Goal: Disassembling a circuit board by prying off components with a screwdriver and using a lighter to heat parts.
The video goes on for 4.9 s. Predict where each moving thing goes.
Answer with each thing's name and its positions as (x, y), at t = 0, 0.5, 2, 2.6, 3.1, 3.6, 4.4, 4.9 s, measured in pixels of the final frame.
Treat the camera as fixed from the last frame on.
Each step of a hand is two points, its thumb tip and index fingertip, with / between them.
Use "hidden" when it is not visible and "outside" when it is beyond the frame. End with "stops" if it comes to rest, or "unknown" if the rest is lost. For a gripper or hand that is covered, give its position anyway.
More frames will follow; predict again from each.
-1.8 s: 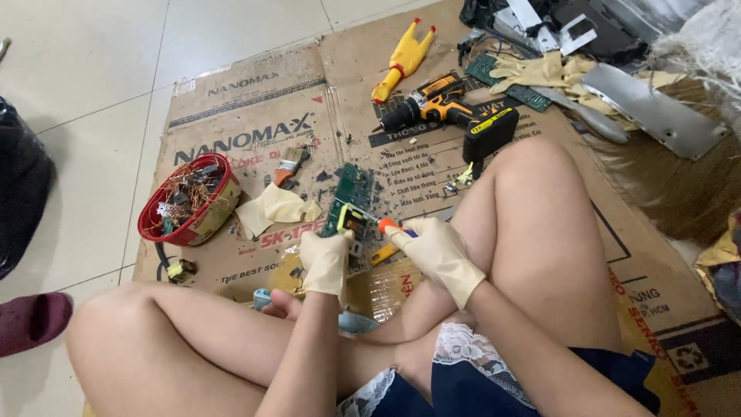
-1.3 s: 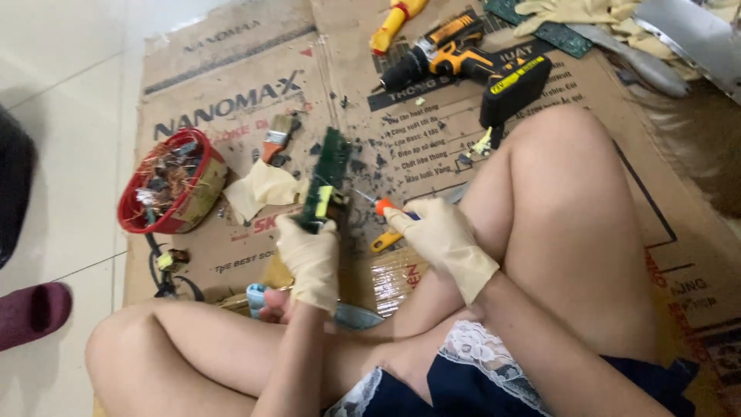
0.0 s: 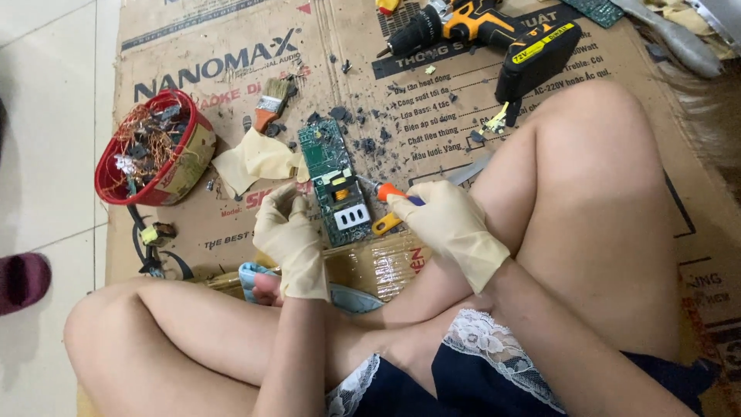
green circuit board: (333, 182) (333, 182) (330, 178) (321, 184) (330, 185) (330, 185) (331, 188) (311, 189)
orange and blue screwdriver: (389, 193) (390, 199) (357, 211) (352, 219) (365, 220) (369, 216) (364, 221) (355, 223)
left hand: (303, 196)/(290, 185) (307, 207)/(314, 213) (335, 232)/(326, 234) (324, 228)/(318, 228) (340, 228)/(330, 229) (356, 229)/(327, 231) (350, 242)/(317, 238) (324, 238)/(301, 243)
right hand: (399, 205)/(403, 209) (387, 214)/(404, 202) (363, 214)/(369, 209) (351, 233)/(370, 220) (361, 229)/(383, 219) (365, 223)/(383, 214) (366, 232)/(378, 224) (359, 238)/(361, 224)

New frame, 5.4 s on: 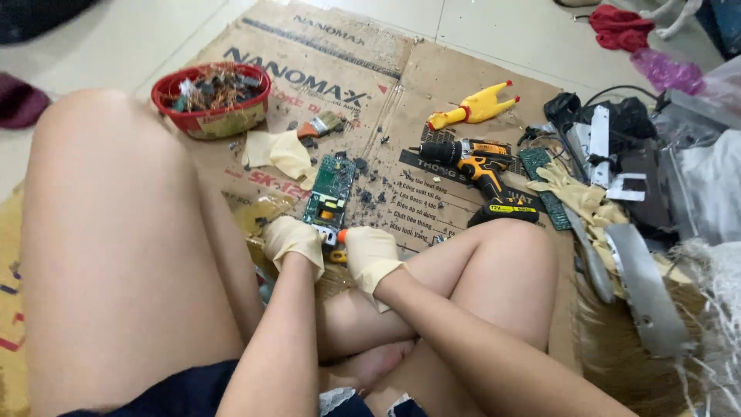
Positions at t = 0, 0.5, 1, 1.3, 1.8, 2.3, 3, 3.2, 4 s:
orange and blue screwdriver: (344, 236) (354, 238) (359, 232) (355, 233) (354, 234) (363, 233) (356, 234) (357, 236) (358, 229)
left hand: (321, 236)/(290, 238) (302, 249)/(276, 230) (298, 235)/(271, 228) (309, 246)/(282, 235) (323, 242)/(284, 235) (329, 251)/(297, 238) (336, 258)/(310, 249) stops
right hand: (347, 245)/(351, 242) (366, 245)/(360, 249) (374, 245)/(363, 248) (364, 245)/(361, 245) (361, 246)/(360, 243) (364, 239)/(372, 245) (358, 246)/(369, 240) (356, 249)/(369, 241) (362, 229)/(365, 213)

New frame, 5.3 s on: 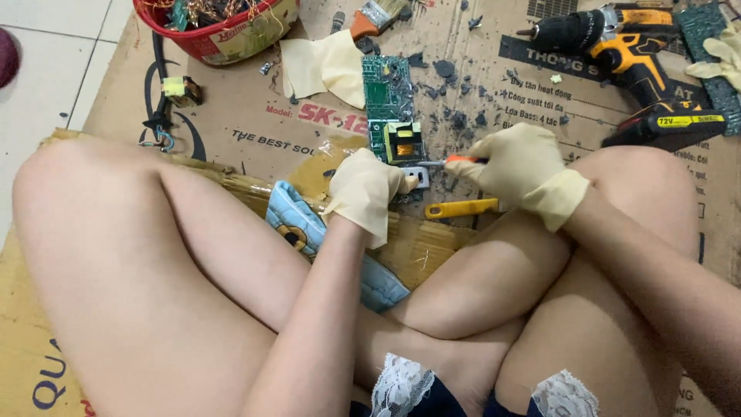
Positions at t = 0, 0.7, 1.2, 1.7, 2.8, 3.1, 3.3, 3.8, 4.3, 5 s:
orange and blue screwdriver: (459, 163) (443, 151) (438, 178) (437, 188) (407, 187) (421, 194) (416, 170) (413, 182) (411, 203) (406, 169)
left hand: (394, 197)/(364, 187) (395, 193)/(364, 184) (402, 190)/(373, 178) (407, 195)/(383, 180) (418, 113)/(429, 112) (421, 106)/(433, 100) (413, 113)/(427, 110) (409, 114)/(427, 105) (401, 120)/(428, 106) (404, 123)/(428, 110)
right hand: (453, 159)/(470, 159) (447, 151)/(456, 155) (432, 182)/(461, 187) (434, 199)/(453, 200) (395, 200)/(404, 207) (408, 201)/(422, 214) (427, 189)/(440, 203) (415, 203)/(418, 220) (404, 211)/(416, 223) (411, 191)/(429, 198)

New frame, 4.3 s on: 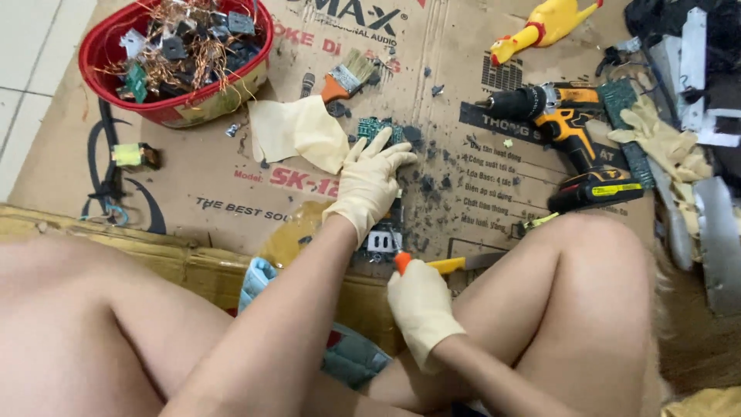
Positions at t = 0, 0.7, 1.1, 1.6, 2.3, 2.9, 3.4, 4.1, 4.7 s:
orange and blue screwdriver: (403, 262) (402, 233) (407, 242) (404, 253) (391, 267) (423, 241) (404, 234) (403, 252) (397, 248)
left hand: (388, 173)/(414, 160) (391, 177)/(414, 163) (389, 172)/(418, 159) (392, 173)/(427, 156) (401, 191)/(425, 155) (393, 177)/(428, 158) (391, 173)/(427, 158) (396, 170)/(431, 158) (396, 178)/(423, 163)
right hand: (397, 273)/(407, 280) (408, 257)/(425, 263) (407, 271)/(415, 265) (401, 266)/(413, 267) (390, 279)/(400, 287) (419, 239)/(443, 271) (397, 243)/(417, 255) (389, 250)/(403, 268) (381, 262)/(392, 268)

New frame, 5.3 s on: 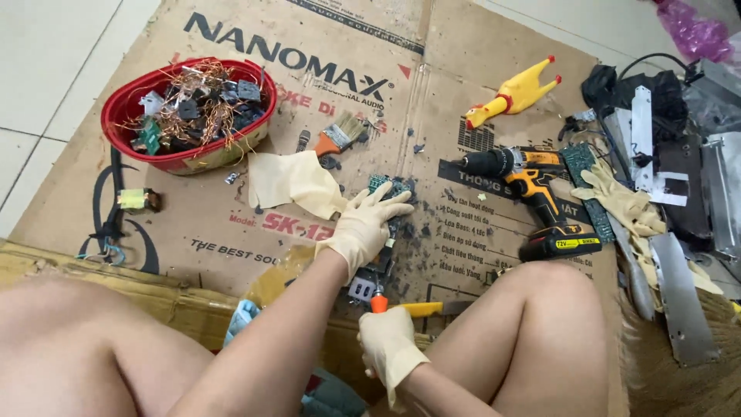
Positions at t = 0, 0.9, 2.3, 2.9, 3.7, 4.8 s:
orange and blue screwdriver: (379, 305) (390, 290) (381, 307) (385, 295) (408, 307) (417, 311)
left hand: (382, 225)/(410, 210) (391, 209)/(407, 202) (362, 291)/(358, 294) (363, 293)/(354, 298) (371, 288)/(361, 285) (404, 210)/(419, 177)
right hand: (372, 323)/(371, 322) (376, 300)/(376, 323) (366, 301)/(376, 319) (387, 295)/(401, 316) (382, 287)/(392, 320) (387, 300)/(393, 323)

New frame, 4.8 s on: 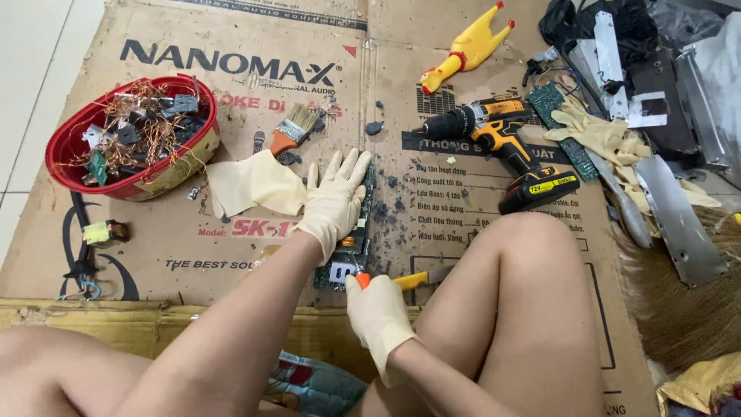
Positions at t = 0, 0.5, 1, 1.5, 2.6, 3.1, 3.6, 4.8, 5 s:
green circuit board: (350, 227) (350, 224) (350, 224) (348, 223) (334, 214) (345, 199) (335, 206) (324, 217) (314, 225)
orange and blue screwdriver: (362, 280) (361, 283) (353, 286) (347, 296) (390, 256) (390, 256) (390, 256) (385, 261) (391, 270)
left hand: (360, 191)/(367, 156) (360, 190)/(368, 156) (358, 189)/(369, 155) (361, 194)/(363, 158) (352, 219)/(317, 229) (373, 231)/(346, 244) (367, 236)/(341, 253) (330, 232)/(307, 237) (323, 223)/(292, 242)
right hand: (352, 280)/(365, 301) (350, 283)/(360, 303) (348, 289)/(354, 300) (337, 308)/(347, 314) (357, 258)/(378, 238) (332, 292)/(336, 283) (341, 301)/(342, 289) (363, 265)/(378, 267) (369, 272)/(373, 273)

